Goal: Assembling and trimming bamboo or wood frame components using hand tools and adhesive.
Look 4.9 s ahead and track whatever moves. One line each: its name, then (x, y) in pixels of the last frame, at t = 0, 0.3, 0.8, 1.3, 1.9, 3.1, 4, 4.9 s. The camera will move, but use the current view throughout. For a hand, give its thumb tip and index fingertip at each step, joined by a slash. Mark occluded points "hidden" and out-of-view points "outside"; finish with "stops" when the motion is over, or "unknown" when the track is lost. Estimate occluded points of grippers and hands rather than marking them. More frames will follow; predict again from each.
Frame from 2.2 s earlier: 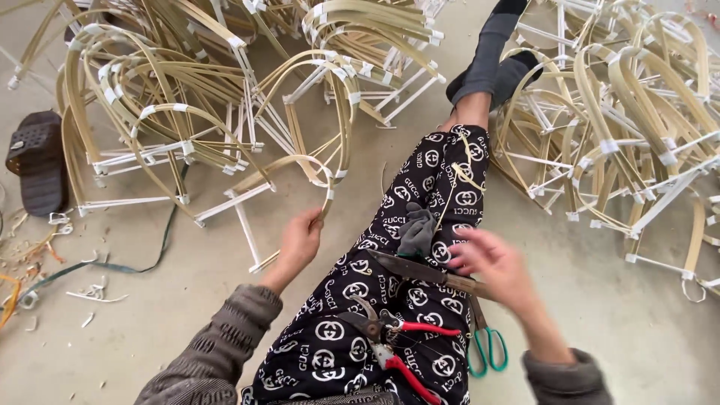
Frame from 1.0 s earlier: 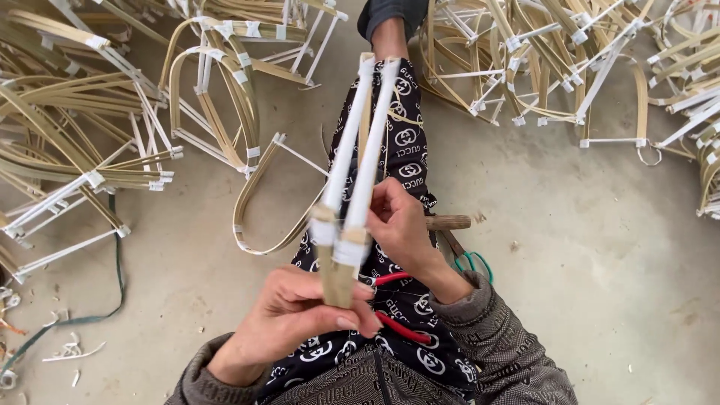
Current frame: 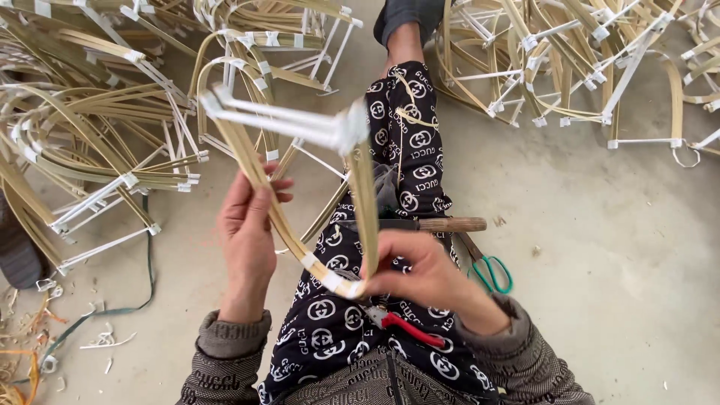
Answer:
U-shaped bamboo frame with white crossbars: (302, 191) (302, 256) (273, 279) (353, 340) (338, 277) (329, 260) (333, 350) (342, 355)
red-handled pruning shears: (388, 315) (388, 315) (381, 300) (406, 265) (426, 250) (436, 246) (420, 276) (396, 282)
left hand: (258, 185)/(252, 154) (279, 184)/(279, 160) (295, 197)/(309, 180) (360, 269)/(375, 254) (282, 280)/(282, 224) (275, 220)/(276, 183) (359, 287)/(379, 271) (352, 284)/(366, 271)
right hand: (370, 282)/(369, 266) (340, 373)/(334, 346) (396, 322)/(384, 263) (449, 245)/(446, 227) (398, 273)/(391, 234) (409, 282)/(404, 236) (416, 299)/(416, 249) (400, 297)/(395, 271)

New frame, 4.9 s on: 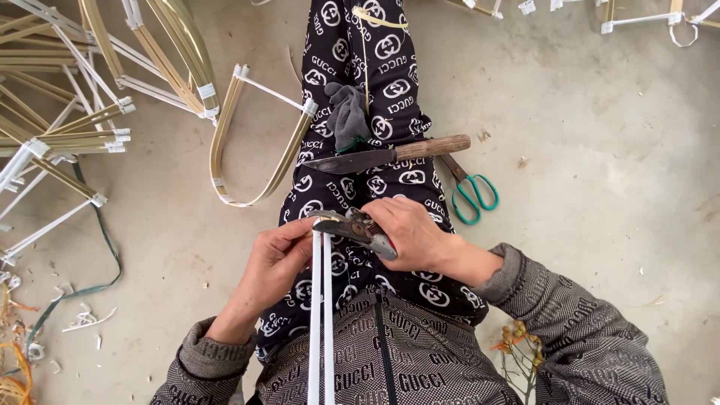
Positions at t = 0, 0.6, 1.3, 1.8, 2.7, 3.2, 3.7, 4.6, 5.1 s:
U-shaped bamboo frame with white crossbars: (318, 315) (255, 245) (365, 239) (394, 259) (309, 267) (325, 265) (373, 267) (381, 295) (216, 184)
red-handled pruning shears: (366, 231) (335, 225) (346, 231) stops
grey work glove with green cuff: (348, 116) (348, 116) (348, 116) (348, 116) (348, 116) (339, 122) (311, 186) (312, 299) (392, 195)
left hand: (318, 239)/(332, 222) (240, 156)/(250, 135) (286, 162)/(287, 128) (318, 172)/(327, 138) (297, 213)/(311, 191) (297, 260)/(301, 226) (284, 253)/(296, 225) (249, 263)/(298, 224) (147, 254)/(120, 218)
right hand: (375, 241)/(365, 215) (337, 260)/(335, 229) (320, 249)/(328, 245) (473, 190)/(462, 198) (370, 166)/(367, 137) (344, 139)/(339, 99) (320, 195)/(321, 173) (322, 308)/(308, 296) (404, 179)/(388, 170)

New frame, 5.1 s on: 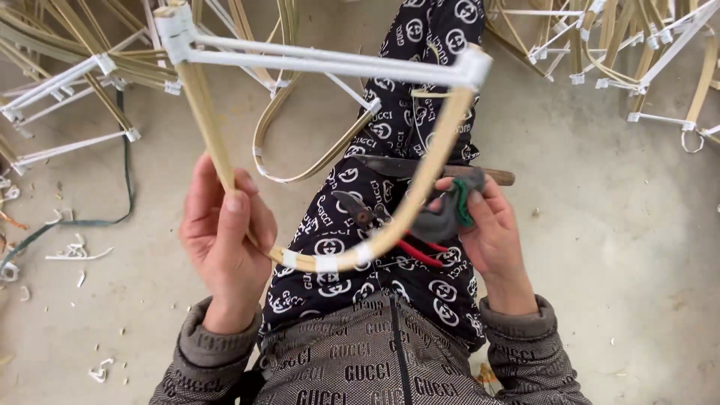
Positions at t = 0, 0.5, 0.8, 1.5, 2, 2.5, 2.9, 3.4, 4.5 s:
U-shaped bamboo frame with white crossbars: (315, 146) (417, 186) (422, 163) (422, 183) (360, 118) (411, 185) (405, 145) (399, 101) hidden
U-shaped bamboo frame with white crossbars: (309, 124) (309, 124) (309, 124) (309, 124) (309, 124) (309, 124) (309, 124) (309, 124) (312, 210)
grey work glove with green cuff: (452, 208) (383, 217) (396, 211) (458, 181) (395, 168) (372, 235) (379, 229) (407, 265) (407, 265)
left hand: (232, 192)/(217, 149) (373, 276)/(354, 228) (359, 268)/(376, 266) (303, 252)/(325, 268) (290, 207)/(314, 182) (348, 146)/(382, 134) (307, 140)/(330, 127) (328, 131)/(339, 114) (263, 125)/(254, 86)
right hand: (472, 196)/(456, 184) (370, 218)/(371, 205) (382, 203)/(378, 191) (445, 178)/(437, 167) (391, 171)/(395, 175) (367, 244)/(359, 222) (372, 243)/(370, 222) (450, 173)/(445, 161) (384, 263)/(378, 240)

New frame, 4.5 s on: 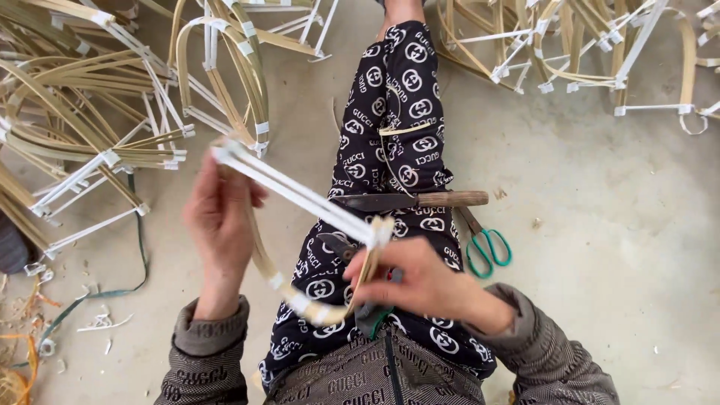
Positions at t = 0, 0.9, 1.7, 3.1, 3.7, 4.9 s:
U-shaped bamboo frame with white crossbars: (304, 242) (251, 296) (265, 321) (349, 340) (362, 327) (353, 337)
red-handled pruning shears: (351, 251) (351, 251) (405, 227) (415, 245) (424, 255) (424, 259)
grey work glove with green cuff: (374, 309) (381, 249) (422, 147) stops
left hand: (238, 175)/(227, 143) (296, 200)/(312, 191) (319, 240)/(333, 230) (359, 269)/(374, 260) (363, 262)/(378, 247) (371, 262)/(387, 249)
right hand: (362, 282)/(355, 261) (406, 247)/(402, 234) (404, 260)/(396, 246) (420, 259)/(423, 221) (425, 282)/(411, 231) (412, 276)/(413, 245)

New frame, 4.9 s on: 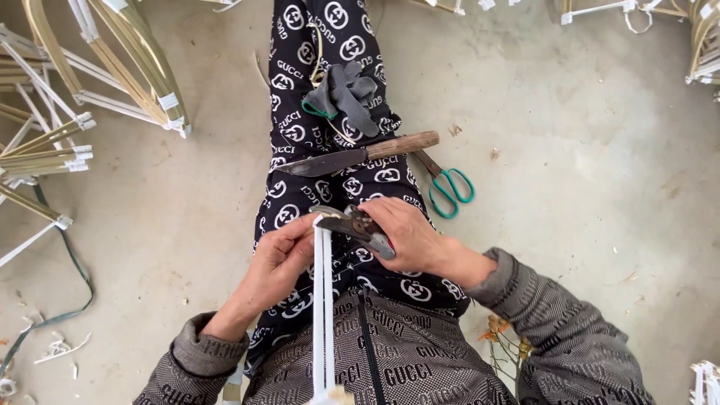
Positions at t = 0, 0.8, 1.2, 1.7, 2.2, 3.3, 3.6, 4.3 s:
U-shaped bamboo frame with white crossbars: (315, 321) (302, 291) (298, 234) (329, 274) (312, 297) (281, 304) (290, 312) (238, 224)
red-handled pruning shears: (362, 228) (349, 194) (413, 165) (385, 174) (386, 194) (343, 199) (339, 211) (336, 240)
left hand: (319, 239)/(335, 221) (290, 238)/(290, 198) (290, 197)/(299, 174) (310, 207)/(323, 191) (299, 212)/(313, 197) (290, 199)/(308, 180) (278, 216)/(291, 192) (146, 167)/(147, 129)
right hand: (368, 242)/(362, 210) (312, 231)/(310, 205) (391, 180)/(411, 132) (400, 191)/(387, 160) (380, 215)/(379, 166) (339, 217)/(348, 194) (344, 232)/(335, 189) (340, 284)/(313, 209)

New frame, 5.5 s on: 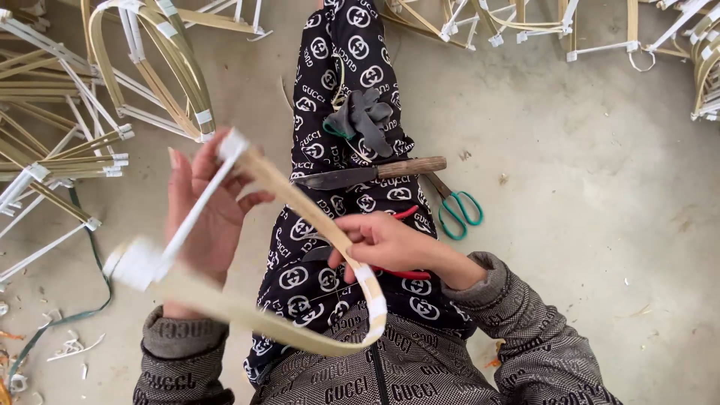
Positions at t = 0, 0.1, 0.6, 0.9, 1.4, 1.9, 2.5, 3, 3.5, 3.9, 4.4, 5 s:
U-shaped bamboo frame with white crossbars: (259, 259) (281, 288) (260, 268) (212, 205) (346, 216) (383, 278) (456, 282) (434, 278) (417, 299) (428, 287) (394, 306) (419, 277)
wooden-handled knife: (374, 172) (374, 172) (379, 169) (384, 179) (400, 318) (366, 308) (372, 304) (385, 305) (414, 289) (388, 306) (416, 303) (380, 316)
left hand: (172, 156)/(229, 133) (222, 192)/(253, 196) (238, 248)/(259, 243) (236, 238)/(256, 219) (305, 224)/(332, 217) (316, 249)/(338, 249) (329, 234)/(349, 236) (313, 253)/(333, 254) (302, 272)/(322, 274) (310, 264)/(332, 265) (287, 291)/(311, 292) (312, 250)/(334, 244)
right hand: (349, 254)/(324, 240) (367, 245)/(335, 236) (330, 189)/(335, 162) (346, 177)/(342, 164) (349, 274)/(332, 242) (336, 304)/(333, 258) (349, 291)/(344, 249) (360, 282)/(355, 244) (398, 253)/(385, 242) (365, 275)/(358, 253) (389, 254)/(380, 238) (352, 286)/(347, 249)

